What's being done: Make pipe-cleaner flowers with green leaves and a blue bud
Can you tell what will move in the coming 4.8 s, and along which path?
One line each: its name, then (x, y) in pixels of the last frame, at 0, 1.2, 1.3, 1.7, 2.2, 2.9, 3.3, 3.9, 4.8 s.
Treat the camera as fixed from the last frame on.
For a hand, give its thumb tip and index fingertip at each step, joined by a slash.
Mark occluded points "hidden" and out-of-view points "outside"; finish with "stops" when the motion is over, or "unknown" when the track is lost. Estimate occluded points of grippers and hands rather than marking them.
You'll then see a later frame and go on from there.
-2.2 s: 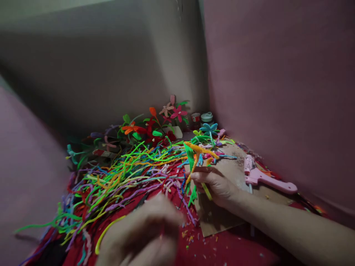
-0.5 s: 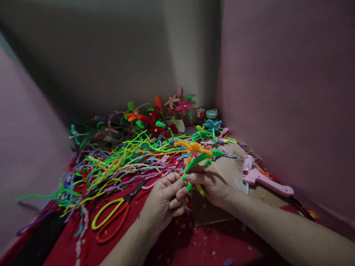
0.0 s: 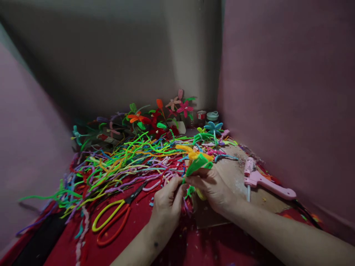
left hand: (186, 186)/(190, 188) (186, 185)/(184, 193) (187, 186)/(186, 194) (187, 190)/(189, 195) (186, 185)/(188, 195) (189, 187)/(192, 193) (184, 189)/(189, 191) (186, 184)/(187, 193) (188, 186)/(190, 194)
right hand: (188, 182)/(187, 179) (188, 184)/(187, 179) (188, 185)/(186, 180) (187, 183)/(187, 178) (187, 182)/(181, 186) (187, 183)/(183, 183) (185, 182)/(181, 180) unknown

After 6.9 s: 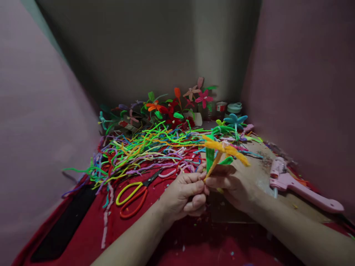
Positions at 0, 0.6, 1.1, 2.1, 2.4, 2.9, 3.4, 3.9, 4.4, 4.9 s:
left hand: (206, 181)/(208, 191) (203, 177)/(201, 189) (204, 180)/(207, 190) (202, 173)/(200, 182) (203, 172)/(201, 182) (203, 174)/(207, 183) (200, 181)/(204, 184) (203, 177)/(204, 185) (204, 183)/(207, 181) (201, 175)/(202, 184)
right hand: (207, 182)/(202, 174) (204, 179)/(198, 170) (204, 179)/(200, 172) (205, 172)/(200, 173) (205, 174)/(200, 172) (206, 175)/(199, 170) (202, 176)/(197, 172) (205, 175)/(199, 169) (205, 175)/(200, 168) (203, 176)/(196, 170)

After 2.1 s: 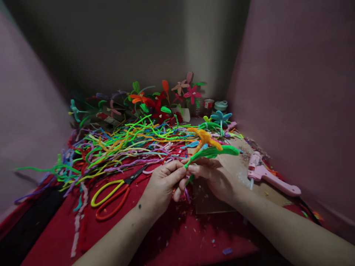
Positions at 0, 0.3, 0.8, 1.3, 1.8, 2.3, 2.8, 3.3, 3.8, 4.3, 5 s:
orange pipe-cleaner flower with green leaves: (201, 149) (201, 148) (202, 147) (201, 148) (201, 150) (201, 149) (200, 148) (202, 150) (205, 154) (205, 151) (199, 150)
left hand: (188, 168)/(185, 177) (188, 167)/(186, 176) (189, 169)/(192, 178) (186, 176)/(189, 179) (189, 171)/(189, 180) (190, 177)/(192, 176) (187, 170)/(187, 179) (188, 174)/(191, 182) (185, 178)/(191, 181) (191, 177)/(194, 188) (186, 173)/(190, 180)
right hand: (191, 167)/(186, 167) (190, 168)/(186, 167) (192, 170)/(185, 165) (187, 170)/(183, 167) (190, 170)/(185, 164) (190, 170)/(186, 163) (189, 170)/(182, 165) (189, 168)/(182, 164) (190, 168)/(183, 165) (192, 173)/(187, 171) (186, 172)/(183, 175)

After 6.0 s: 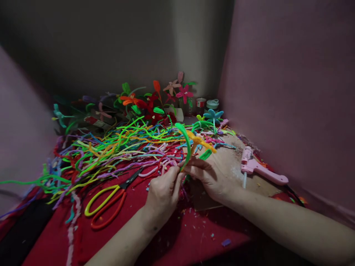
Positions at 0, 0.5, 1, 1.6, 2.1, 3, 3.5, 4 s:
orange pipe-cleaner flower with green leaves: (192, 149) (192, 148) (192, 147) (192, 148) (193, 149) (183, 164) (180, 162) (179, 165)
left hand: (182, 176)/(185, 174) (183, 173)/(187, 176) (184, 172)/(187, 178) (188, 170)/(184, 179) (185, 171)/(185, 178) (171, 168)/(176, 165) (168, 170)/(168, 171) (160, 167)/(166, 167)
right hand: (186, 168)/(180, 168) (184, 169)/(185, 175) (185, 169)/(188, 177) (186, 169)/(180, 167) (185, 172)/(178, 172) (186, 194)/(180, 196) (180, 191)/(177, 191) (182, 195)/(176, 194)

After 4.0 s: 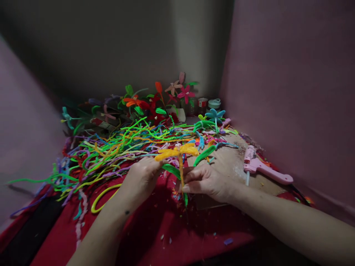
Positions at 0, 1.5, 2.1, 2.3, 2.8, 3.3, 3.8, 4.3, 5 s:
orange pipe-cleaner flower with green leaves: (181, 164) (200, 150) (199, 148) (198, 149) (200, 151) (198, 153) (194, 148) (192, 148) (183, 143)
left hand: (161, 166)/(168, 166) (183, 173)/(187, 169) (187, 170)/(185, 176) (186, 170)/(185, 177) (187, 171)/(191, 170) (183, 174)/(187, 178) (187, 175)/(183, 185) (187, 170)/(187, 178) (179, 164)/(176, 175)
right hand: (183, 192)/(177, 192) (186, 165)/(180, 165) (187, 166)/(178, 163) (187, 167)/(177, 167) (187, 168)/(187, 168) (187, 170)/(178, 166) (188, 171)/(180, 166) (188, 167)/(183, 167) (180, 162)/(170, 163)

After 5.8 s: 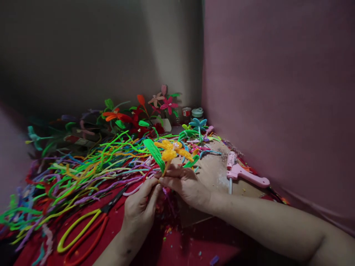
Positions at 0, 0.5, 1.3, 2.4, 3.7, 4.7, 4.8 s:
left hand: (163, 190)/(166, 184) (165, 186)/(164, 186) (158, 191)/(159, 197) (163, 185)/(162, 194) (160, 188)/(164, 193) (163, 187)/(163, 199) (164, 187)/(166, 192)
right hand: (159, 183)/(159, 184) (162, 182)/(150, 184) (159, 190)/(149, 189) (160, 181)/(150, 189) (160, 184)/(153, 189) (161, 181)/(154, 183) (162, 179)/(156, 182)

